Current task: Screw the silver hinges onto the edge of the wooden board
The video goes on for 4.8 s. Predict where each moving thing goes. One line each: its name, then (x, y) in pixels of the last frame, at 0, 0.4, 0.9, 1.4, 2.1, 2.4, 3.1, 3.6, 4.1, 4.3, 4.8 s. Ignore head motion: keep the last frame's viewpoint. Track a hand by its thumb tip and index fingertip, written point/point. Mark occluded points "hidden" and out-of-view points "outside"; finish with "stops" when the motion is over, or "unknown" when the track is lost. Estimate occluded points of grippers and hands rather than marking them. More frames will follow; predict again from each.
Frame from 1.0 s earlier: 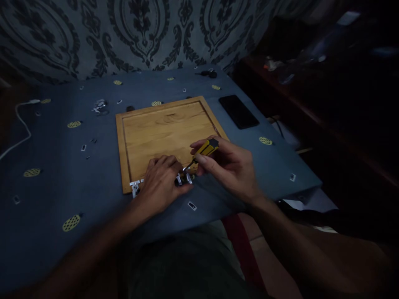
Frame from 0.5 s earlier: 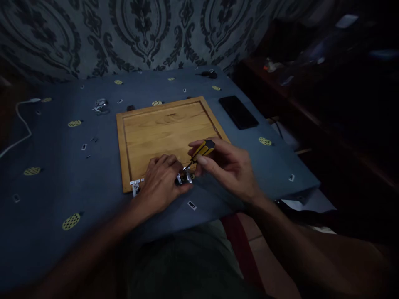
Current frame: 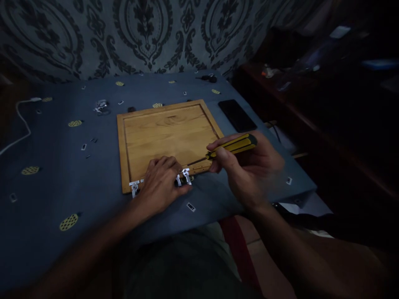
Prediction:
yellow and black screwdriver: (221, 150) (207, 155) (201, 152) (198, 153) (210, 153) (209, 154) (201, 154) (200, 154) (211, 155) (207, 155) (200, 154)
right hand: (211, 147)/(217, 150) (195, 153)/(205, 157) (198, 152)/(194, 147) (190, 157)/(194, 155) (197, 153)/(203, 153) (199, 154)/(205, 155) (196, 155)/(193, 153) (194, 157)/(194, 152) (204, 153)/(209, 153) (200, 153)/(206, 153) (196, 156)/(194, 150)

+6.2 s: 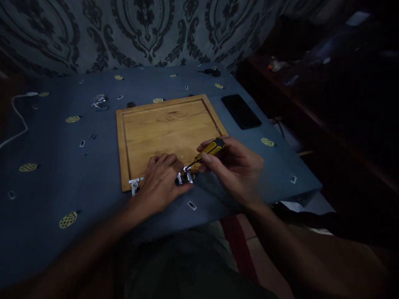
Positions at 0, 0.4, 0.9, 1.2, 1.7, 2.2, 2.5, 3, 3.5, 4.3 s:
right hand: (196, 153)/(202, 153) (200, 153)/(199, 150) (197, 155)/(197, 148) (199, 154)/(209, 150) (201, 154)/(208, 150) (192, 161)/(193, 153) (195, 162)/(194, 155) (192, 156)/(206, 155) (196, 153)/(195, 149) (203, 153)/(203, 153)

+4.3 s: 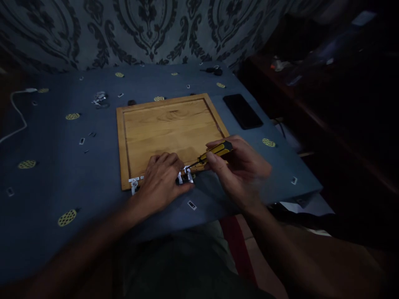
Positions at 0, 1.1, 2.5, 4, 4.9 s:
yellow and black screwdriver: (209, 154) (207, 158) (208, 158) (207, 157) (217, 158)
right hand: (204, 152)/(204, 152) (192, 159)/(204, 159) (199, 158)/(198, 154) (201, 158)/(198, 149) (215, 153)/(216, 152)

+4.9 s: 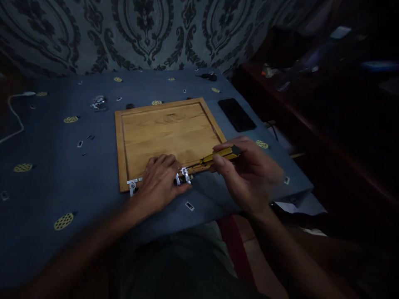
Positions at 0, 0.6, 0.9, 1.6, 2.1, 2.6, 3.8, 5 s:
yellow and black screwdriver: (213, 158) (207, 159) (205, 159) (220, 156) (214, 159) (220, 162) (210, 162) hidden
left hand: (188, 184)/(182, 173) (188, 184)/(182, 172) (188, 183)/(182, 172) (188, 184)/(180, 174) (188, 184)/(181, 174) (188, 184)/(181, 173) (189, 186)/(181, 173) (148, 170)/(144, 164)
right hand: (211, 154)/(212, 153) (200, 158)/(204, 157) (195, 159)/(210, 162) (216, 151)/(220, 155) (211, 154)/(216, 157) (215, 158)/(218, 157) (211, 160)/(211, 156) unknown

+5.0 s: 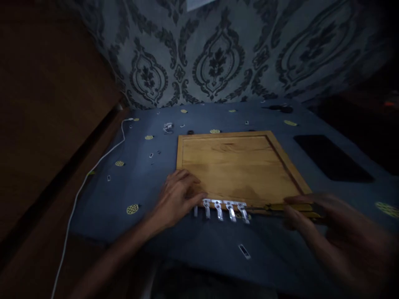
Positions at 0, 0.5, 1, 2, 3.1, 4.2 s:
yellow and black screwdriver: hidden hidden (292, 211) (293, 210) (268, 172) (261, 178)
left hand: (202, 193)/(199, 186) (152, 160)/(149, 155) (155, 163)/(153, 166) (236, 223)/(232, 201) (246, 228)/(238, 211) (247, 227)/(235, 209)

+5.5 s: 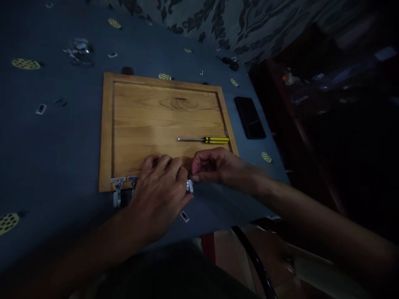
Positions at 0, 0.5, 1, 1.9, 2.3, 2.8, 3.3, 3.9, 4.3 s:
right hand: (186, 180)/(195, 176) (186, 182)/(191, 174) (186, 182)/(189, 174) (204, 184)/(197, 180) (200, 183)/(193, 186) (202, 190)/(198, 190) (197, 185)/(193, 188) (199, 182)/(196, 180) (196, 180)/(191, 178)

